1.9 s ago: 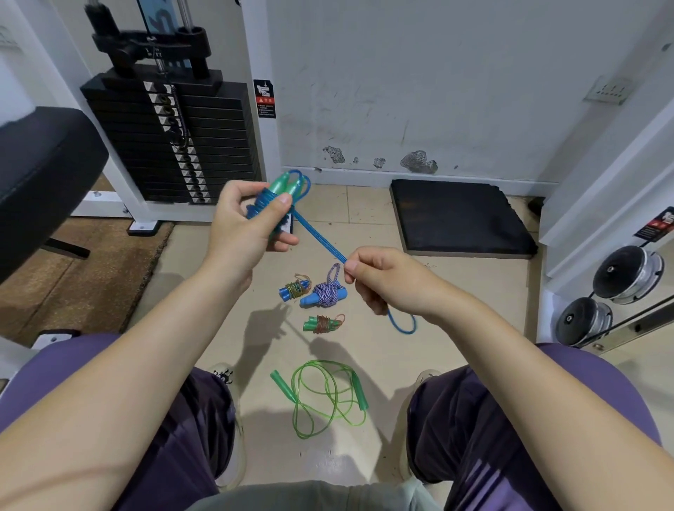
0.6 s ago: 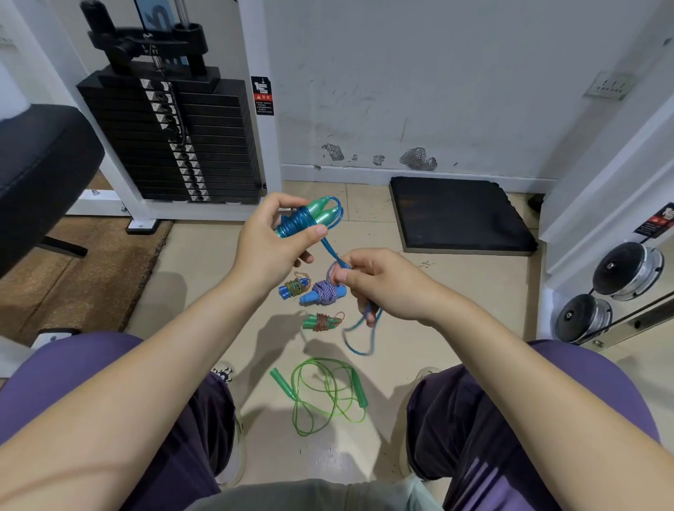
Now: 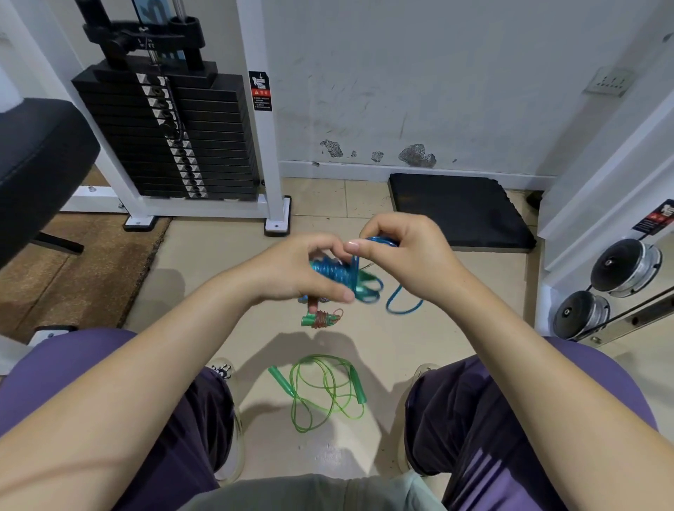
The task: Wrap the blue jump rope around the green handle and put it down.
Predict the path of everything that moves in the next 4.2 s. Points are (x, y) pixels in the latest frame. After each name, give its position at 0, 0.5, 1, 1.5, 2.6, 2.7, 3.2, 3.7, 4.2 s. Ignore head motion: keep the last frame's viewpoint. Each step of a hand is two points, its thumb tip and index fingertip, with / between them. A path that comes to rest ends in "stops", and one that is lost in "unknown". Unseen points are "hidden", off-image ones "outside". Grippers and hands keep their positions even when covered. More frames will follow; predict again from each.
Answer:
blue jump rope with green handles: (335, 274) (337, 266) (344, 290) (337, 272) (305, 223) (301, 223) (282, 202) (326, 274) (318, 260)
left hand: (355, 297)/(353, 264) (357, 275)/(350, 245) (367, 304)/(366, 283) (364, 284)/(358, 260) (327, 218)/(319, 209) (325, 218)/(312, 208) (304, 201)/(285, 189) (343, 292)/(346, 278) (350, 263)/(347, 266)
right hand: (348, 244)/(359, 255) (349, 236)/(388, 232) (344, 239)/(372, 239) (352, 235)/(375, 233) (343, 254)/(329, 259) (339, 254)/(327, 271) (344, 247)/(347, 274) (354, 242)/(359, 262) (365, 226)/(366, 254)

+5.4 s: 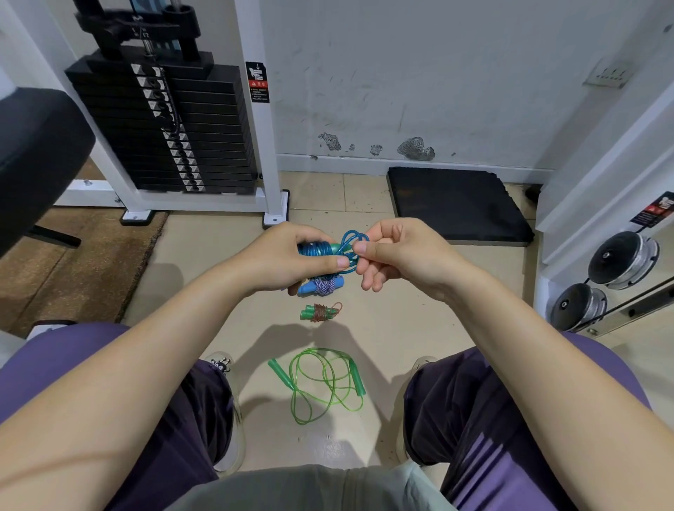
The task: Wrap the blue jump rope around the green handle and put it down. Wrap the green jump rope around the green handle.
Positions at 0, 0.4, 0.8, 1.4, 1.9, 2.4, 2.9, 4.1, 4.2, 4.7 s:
blue jump rope with green handles: (318, 254) (317, 256) (317, 250) (312, 247) (302, 236) (307, 250) (310, 252) (303, 304) stops
left hand: (351, 259)/(346, 255) (349, 262)/(344, 260) (351, 257)/(343, 255) (342, 248)/(333, 255) (340, 236)/(326, 240) (341, 260)/(327, 261) (344, 260)/(331, 266) (303, 297)/(288, 286) (301, 315)/(293, 313) (316, 359)/(310, 357)
right hand: (354, 249)/(360, 252) (347, 251)/(355, 246) (345, 244)/(349, 252) (377, 211)/(382, 214) (362, 242)/(361, 238) (383, 211)/(383, 221) (391, 194)/(393, 202) (342, 286)/(348, 282) (341, 307)/(348, 306) (324, 358)/(330, 356)

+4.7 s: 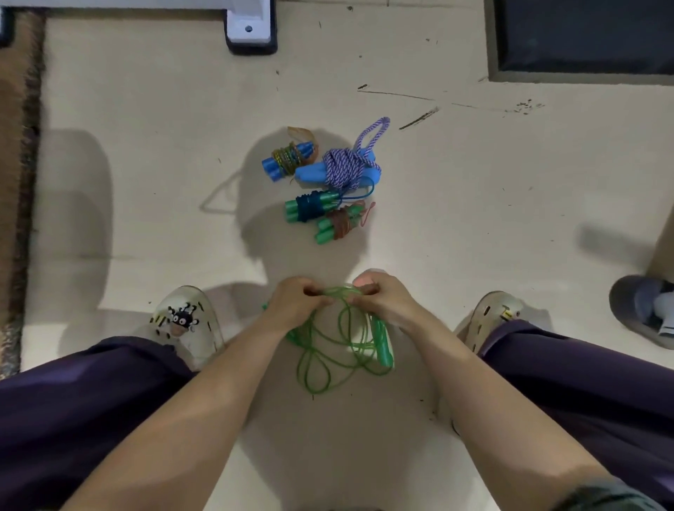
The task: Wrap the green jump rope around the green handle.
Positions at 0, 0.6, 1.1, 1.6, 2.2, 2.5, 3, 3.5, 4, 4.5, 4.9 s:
green jump rope with green handles: (333, 333) (340, 316) hidden hidden hidden hidden hidden hidden hidden hidden hidden
left hand: (335, 301)/(326, 300) (356, 229)/(348, 249) unknown
right hand: (347, 302)/(356, 295) (390, 271)/(392, 262) unknown

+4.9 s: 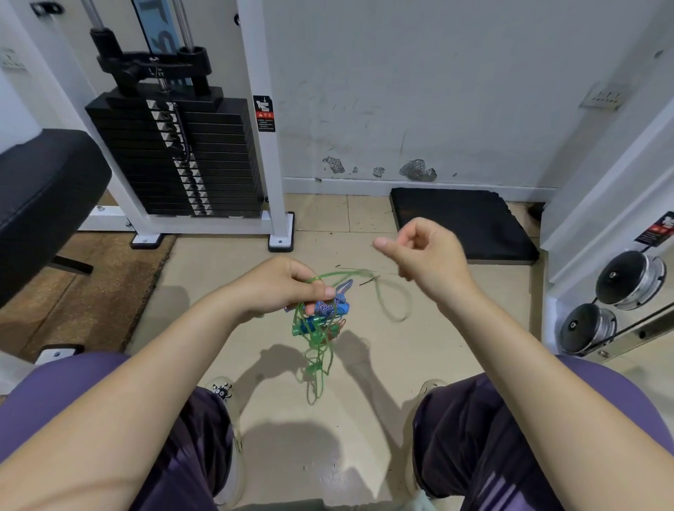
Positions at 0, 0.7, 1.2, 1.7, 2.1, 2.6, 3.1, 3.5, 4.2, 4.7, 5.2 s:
green jump rope with green handles: (321, 325) (335, 317) (313, 334) (313, 329) (323, 330) (316, 323) (314, 341) (317, 324) (321, 335) (343, 321) (344, 314)
left hand: (337, 290)/(323, 306) (318, 285)/(320, 282) (331, 294)/(326, 291) (340, 280)/(340, 296) (323, 265)/(333, 269) (314, 271)/(317, 283) (307, 282)/(301, 291) (329, 281)/(323, 285) (329, 272)/(330, 280) (350, 305)/(356, 287) (338, 280)/(338, 283)
right hand: (376, 242)/(400, 251) (355, 289)/(351, 287) (346, 274)/(350, 277) (350, 265)/(356, 241) (346, 274)/(362, 266) (375, 246)/(385, 240) (363, 251)/(370, 259) (338, 290)/(348, 278) (345, 301)/(354, 283) (357, 265)/(346, 272) (367, 260)/(356, 254)

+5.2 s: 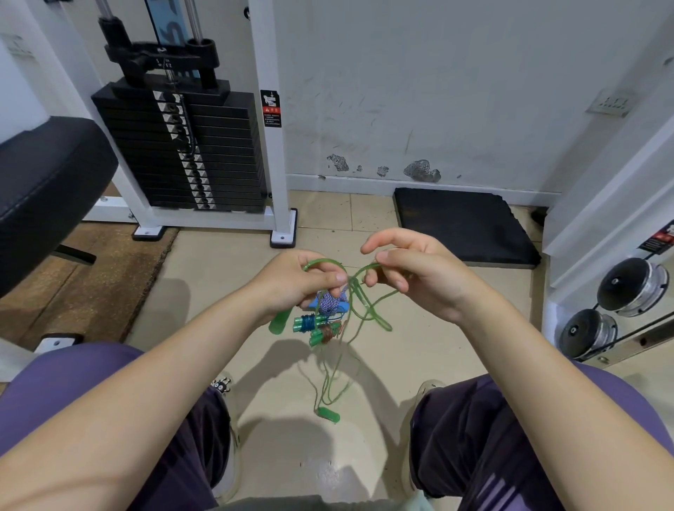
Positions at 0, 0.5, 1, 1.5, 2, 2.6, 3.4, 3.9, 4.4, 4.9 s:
green jump rope with green handles: (348, 312) (328, 305) (338, 323) (318, 350) (308, 343) (323, 349) (336, 351) (340, 352) (338, 354) (338, 361)
left hand: (343, 277)/(342, 280) (331, 262)/(323, 266) (334, 260)/(334, 257) (342, 270)/(340, 286) (335, 279)/(345, 293) (338, 288)/(343, 299) (327, 277)/(325, 300) (326, 268)/(328, 290) (324, 275)/(325, 295) (338, 275)/(339, 296)
right hand: (373, 258)/(362, 252) (357, 283)/(369, 270) (356, 288)/(362, 291) (368, 271)/(369, 269) (361, 282)/(368, 270) (356, 287)/(356, 270) (362, 270)/(364, 266) (363, 262)/(367, 263) (370, 256)/(369, 260) (352, 277)/(359, 267)

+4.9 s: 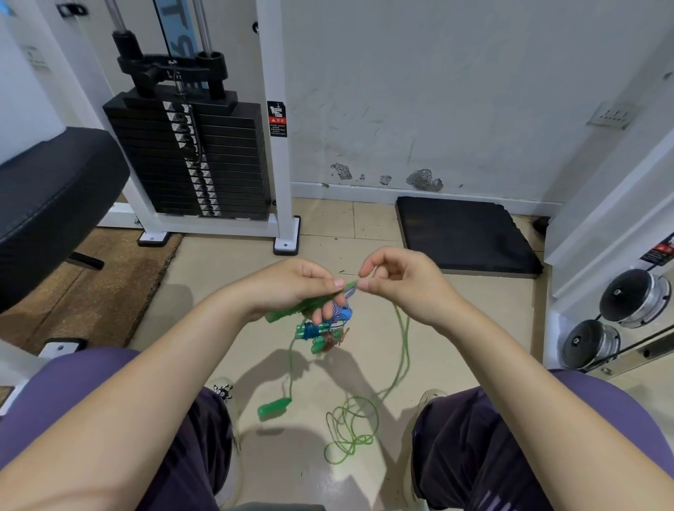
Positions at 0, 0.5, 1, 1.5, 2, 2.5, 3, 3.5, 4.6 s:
green jump rope with green handles: (342, 369) (335, 351) (336, 355) (320, 318) (336, 315) (342, 304) (346, 289) (340, 264) (368, 322)
left hand: (343, 284)/(344, 305) (338, 278)/(340, 293) (340, 278)/(342, 291) (341, 276)/(338, 287) (349, 323)/(351, 311) (356, 325)/(354, 316) (354, 305)/(343, 309) (347, 268)/(341, 285) (371, 316)/(355, 334)
right hand: (357, 286)/(364, 276) (356, 285)/(367, 265) (365, 275)/(373, 255) (382, 254)/(395, 245) (368, 278)/(368, 283) (375, 262)/(378, 268) (376, 270)/(378, 273) (384, 247)/(386, 251) (348, 298)/(361, 282)

